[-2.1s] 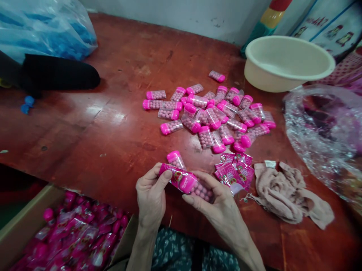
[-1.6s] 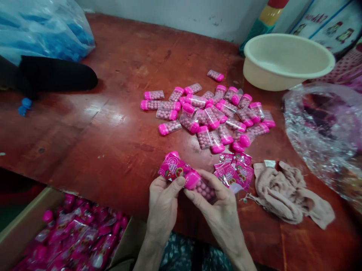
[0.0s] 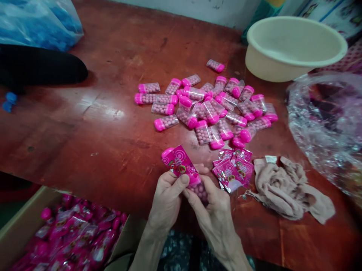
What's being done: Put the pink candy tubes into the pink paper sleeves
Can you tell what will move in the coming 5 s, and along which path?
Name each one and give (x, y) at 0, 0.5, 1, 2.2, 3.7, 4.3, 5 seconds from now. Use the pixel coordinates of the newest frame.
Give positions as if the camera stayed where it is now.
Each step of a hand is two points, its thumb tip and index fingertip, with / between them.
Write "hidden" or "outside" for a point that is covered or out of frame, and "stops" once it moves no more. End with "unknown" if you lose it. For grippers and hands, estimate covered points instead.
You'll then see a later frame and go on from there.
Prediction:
pink candy tube: (199, 188) (198, 186) (200, 189) (195, 176) hidden hidden hidden
pink printed sleeve: (181, 163) (181, 164) (188, 168) (189, 171) hidden hidden hidden
left hand: (193, 174)/(198, 175) (195, 174)/(201, 169) (200, 179)/(208, 173) (197, 174)/(200, 171) unknown
right hand: (189, 189)/(187, 183) (187, 188)/(185, 185) (190, 191)/(189, 187) (190, 185)/(189, 189) (283, 208)/(282, 189) (303, 197)/(287, 190) (240, 184)/(234, 180)

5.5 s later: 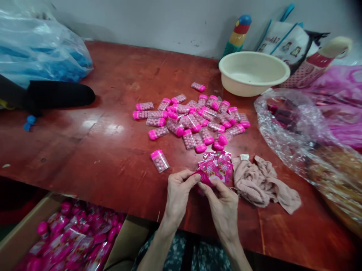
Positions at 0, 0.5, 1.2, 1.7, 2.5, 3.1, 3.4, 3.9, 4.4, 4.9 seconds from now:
pink candy tube: (199, 143) (199, 143) (199, 143) (199, 143) (197, 144) (191, 164) (182, 185) (185, 184) (189, 181) (196, 184)
pink printed sleeve: (204, 180) (202, 184) (200, 178) (197, 184) (168, 180) (153, 176) (155, 175) (164, 174) (167, 168) (174, 166)
left hand: (200, 174)/(202, 180) (200, 176)/(199, 181) (201, 178)/(193, 167) (196, 177)/(197, 177) (160, 163)/(159, 166) (145, 163)/(145, 166) (146, 162)/(146, 166) (157, 162)/(158, 165) (177, 168)/(160, 155) (186, 173)/(183, 167)
right hand: (202, 184)/(203, 183) (205, 184)/(204, 187) (208, 180)/(203, 186) (203, 184)/(198, 186) (196, 158)/(192, 149) (188, 171)/(186, 163) (177, 187)/(178, 174) (181, 187)/(182, 172) (184, 185)/(189, 165) (186, 186)/(193, 173)

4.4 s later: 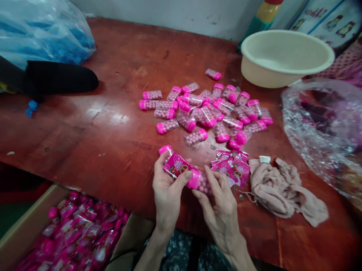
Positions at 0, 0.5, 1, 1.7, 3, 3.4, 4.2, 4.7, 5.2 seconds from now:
pink candy tube: (201, 182) (208, 185) (208, 188) (210, 189) (202, 181) (196, 179) (196, 181) (196, 179) (191, 178)
pink printed sleeve: (178, 168) (187, 166) (188, 170) (192, 166) (190, 161) (187, 160) (186, 162) (186, 157) (182, 158)
left hand: (190, 170)/(170, 152) (200, 176)/(196, 168) (203, 181)/(202, 173) (208, 182)/(205, 177) (199, 177)/(200, 179) (194, 172)/(199, 170) (199, 175)/(204, 171) (194, 171)/(201, 171) (192, 171)/(198, 168)
right hand: (197, 188)/(204, 167) (199, 189)/(207, 175) (197, 190)/(202, 183) (200, 191)/(204, 185) (201, 184)/(198, 181) (198, 184)/(192, 191) (193, 187)/(188, 183) (198, 191)/(192, 182) (196, 189)/(190, 180)

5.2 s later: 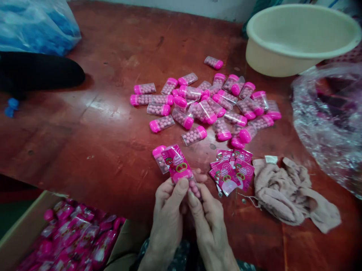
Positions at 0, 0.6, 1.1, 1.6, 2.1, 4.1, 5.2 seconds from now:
pink candy tube: (187, 185) (184, 182) (194, 177) (190, 178) (193, 178) (196, 176) (192, 177)
pink printed sleeve: (176, 162) (174, 157) (185, 152) (182, 153) (185, 152) (188, 152) (184, 158)
left hand: (188, 178)/(195, 173) (176, 173)/(188, 169) (182, 182)/(186, 173) (182, 177)/(188, 184) (182, 178)/(188, 173) (184, 177)/(192, 173) (189, 171)/(195, 168)
right hand: (192, 197)/(187, 185) (187, 190)/(179, 195) (197, 184)/(191, 190) (195, 184)/(188, 192) (197, 185)/(191, 197) (199, 184)/(190, 182) (197, 189)/(188, 187)

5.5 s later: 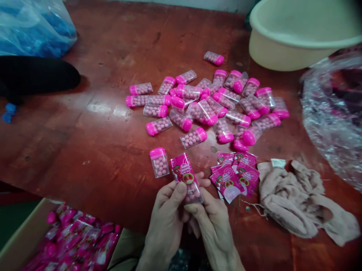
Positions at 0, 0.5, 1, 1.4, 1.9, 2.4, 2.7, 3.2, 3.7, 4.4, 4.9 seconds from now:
pink candy tube: (189, 186) (183, 194) hidden hidden hidden hidden hidden hidden hidden hidden hidden
pink printed sleeve: (184, 175) (180, 189) hidden hidden hidden hidden hidden hidden hidden hidden hidden
pink printed sleeve: hidden hidden hidden (226, 186) (235, 192) (225, 202) (220, 206) (207, 201) (199, 200) (194, 198) (136, 194)
left hand: (189, 181)/(200, 181) (186, 202)/(194, 198) (49, 242)/(48, 244) (189, 226)/(191, 217) (228, 201)/(230, 192) (228, 201)/(227, 209) (225, 206)/(219, 216) (204, 202)/(207, 211) (192, 196)/(185, 195) (179, 191)/(181, 207) (116, 188)/(116, 194)
right hand: (185, 199)/(184, 211) (181, 216)/(178, 231) (272, 214)/(268, 200) (237, 187)/(241, 189) (260, 200)/(256, 193) (227, 211)/(226, 204) (221, 215)/(222, 222) (211, 210)/(212, 204) (206, 201)/(203, 217) (207, 197)/(201, 197) (165, 173)/(171, 168)

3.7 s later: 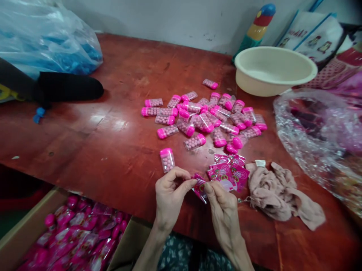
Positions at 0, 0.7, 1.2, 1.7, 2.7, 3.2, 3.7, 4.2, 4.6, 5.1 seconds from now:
pink candy tube: (167, 160) (167, 160) (167, 160) (176, 178) (179, 187) (183, 181) (185, 183) (185, 183) (187, 183) (187, 177)
pink printed sleeve: (200, 187) (197, 185) (153, 179) (145, 172) (159, 164) (163, 161) (167, 162) (169, 161) (173, 160) (179, 158)
left hand: (196, 180)/(191, 180) (186, 176)/(188, 187) (141, 170)/(143, 173) (130, 167)/(133, 166) (164, 160)/(161, 149) (169, 164)/(180, 165) (176, 163)/(187, 166) (182, 167)/(189, 167) (185, 168)/(195, 171) (180, 166)/(190, 164)
right hand: (206, 185)/(204, 200) (207, 181)/(202, 185) (175, 164)/(178, 162) (172, 180)/(174, 183) (177, 194)/(175, 182) (182, 188)/(180, 173) (180, 190)/(176, 182) (181, 186)/(177, 189) (181, 185)/(177, 188) (186, 180)/(185, 191)

